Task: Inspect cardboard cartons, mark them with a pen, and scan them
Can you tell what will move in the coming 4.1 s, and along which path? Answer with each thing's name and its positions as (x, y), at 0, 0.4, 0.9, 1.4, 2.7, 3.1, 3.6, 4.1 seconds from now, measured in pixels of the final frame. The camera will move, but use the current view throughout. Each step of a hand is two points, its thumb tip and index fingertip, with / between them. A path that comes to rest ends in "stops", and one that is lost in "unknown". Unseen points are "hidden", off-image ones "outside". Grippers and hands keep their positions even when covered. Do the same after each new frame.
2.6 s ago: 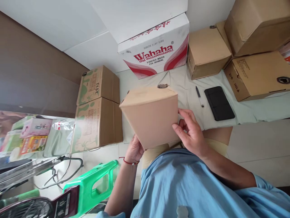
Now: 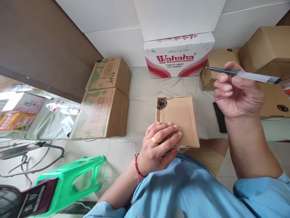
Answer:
small brown carton with damaged corner: (178, 121) (178, 124) (178, 125) (179, 125) (177, 122) (172, 121) (174, 118) (196, 122)
marker pen: (242, 74) (180, 91) (177, 96) (182, 95) (220, 91) (196, 111) stops
black smartphone: (220, 118) (220, 118) (220, 118) (220, 118) (220, 118) (220, 118) (225, 115) (225, 113)
left hand: (176, 147)/(185, 134) (175, 147)/(182, 136) (175, 146)/(182, 135) (176, 147)/(181, 135) (176, 147)/(183, 135) (171, 147)/(175, 136) (166, 149)/(144, 103) (167, 137)/(165, 99)
right hand: (228, 70)/(218, 75) (163, 93)/(166, 99) (162, 99)/(170, 107) (169, 97)/(175, 105) (211, 83)/(203, 78) (203, 116)/(202, 105) (215, 124)/(232, 118) (216, 121)/(229, 118)

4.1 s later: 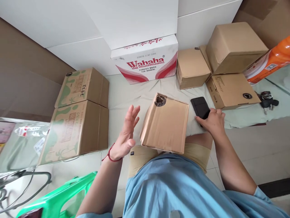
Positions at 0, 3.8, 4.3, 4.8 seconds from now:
small brown carton with damaged corner: (165, 124) (153, 104) (153, 99) (112, 91)
left hand: (134, 146)/(132, 106) (139, 122)/(131, 114) (159, 124)/(131, 110) (125, 117)/(88, 111)

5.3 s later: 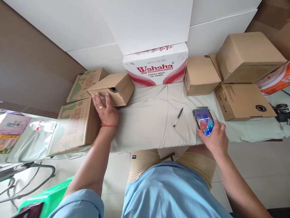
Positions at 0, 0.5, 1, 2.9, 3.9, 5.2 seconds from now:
small brown carton with damaged corner: (113, 89) (119, 82) stops
oblong brown carton with damaged corner: (202, 74) (202, 74) (202, 74) (153, 129) (156, 128) (126, 140)
left hand: (116, 108)/(106, 95) (131, 122)/(124, 115) (131, 137)/(129, 131) (115, 148)/(114, 132) (127, 171)/(115, 152) (117, 158)/(116, 156)
right hand: (199, 129)/(213, 120) (200, 128)/(213, 120) (190, 87)/(220, 68) (176, 127)/(170, 130) (178, 131)/(181, 139) (160, 161)/(143, 154)

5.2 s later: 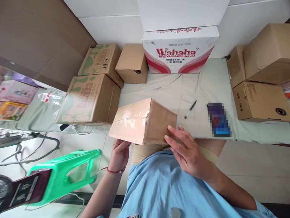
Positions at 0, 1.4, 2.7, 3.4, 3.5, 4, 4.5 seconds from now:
oblong brown carton with damaged corner: (143, 122) (161, 114) (150, 116) (167, 116) (167, 115) (140, 113) (153, 120)
left hand: (129, 138)/(126, 137) (139, 143)/(135, 131) (125, 139)/(115, 127) (145, 154)/(144, 139) (142, 150)/(139, 135) (129, 140)/(119, 128) (123, 143)/(122, 127)
right hand: (174, 147)/(166, 136) (181, 132)/(181, 125) (177, 131)/(180, 114) (187, 125)/(188, 117) (185, 126)/(186, 119) (167, 142)/(160, 128) (178, 131)/(179, 116)

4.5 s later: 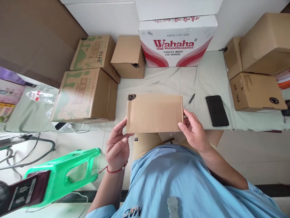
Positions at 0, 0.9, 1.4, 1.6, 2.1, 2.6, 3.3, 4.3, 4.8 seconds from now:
oblong brown carton with damaged corner: (155, 113) (162, 116) (167, 116) (166, 115) (169, 117) (168, 119) (168, 120) (167, 117) (165, 116)
marker pen: (190, 101) (190, 101) (191, 96) (186, 99) (140, 85) (145, 84) (142, 85) (153, 74) (195, 103)
left hand: (126, 137)/(124, 121) (136, 130)/(131, 123) (155, 139)/(154, 127) (161, 135)/(162, 120) (162, 132)/(165, 116) (146, 119)/(143, 106) (145, 119)/(142, 105) stops
right hand: (179, 123)/(180, 108) (187, 124)/(184, 121) (190, 103)/(190, 106) (190, 96)/(194, 102) (140, 87)/(140, 84) (143, 93)/(145, 96) (143, 93)/(145, 97) (157, 72)/(157, 74) (198, 107)/(194, 101)

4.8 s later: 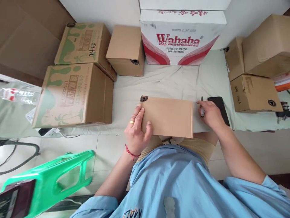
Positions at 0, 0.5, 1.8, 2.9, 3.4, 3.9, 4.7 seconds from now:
oblong brown carton with damaged corner: (167, 117) (163, 116) (173, 110) (178, 110) (176, 112) (167, 118) (56, 24)
marker pen: (202, 107) (196, 101) stops
black smartphone: (219, 110) (219, 112) (210, 110) (230, 106) (216, 114) stops
left hand: (147, 121)/(145, 108) (155, 132)/(156, 121) (166, 130)/(169, 119) (167, 131)/(169, 120) unknown
right hand: (200, 108)/(195, 102) (210, 120)/(227, 115) (191, 125)/(210, 102) (214, 114)/(234, 105) (211, 113)/(216, 106) (193, 124)/(193, 104) (203, 132)/(194, 122)

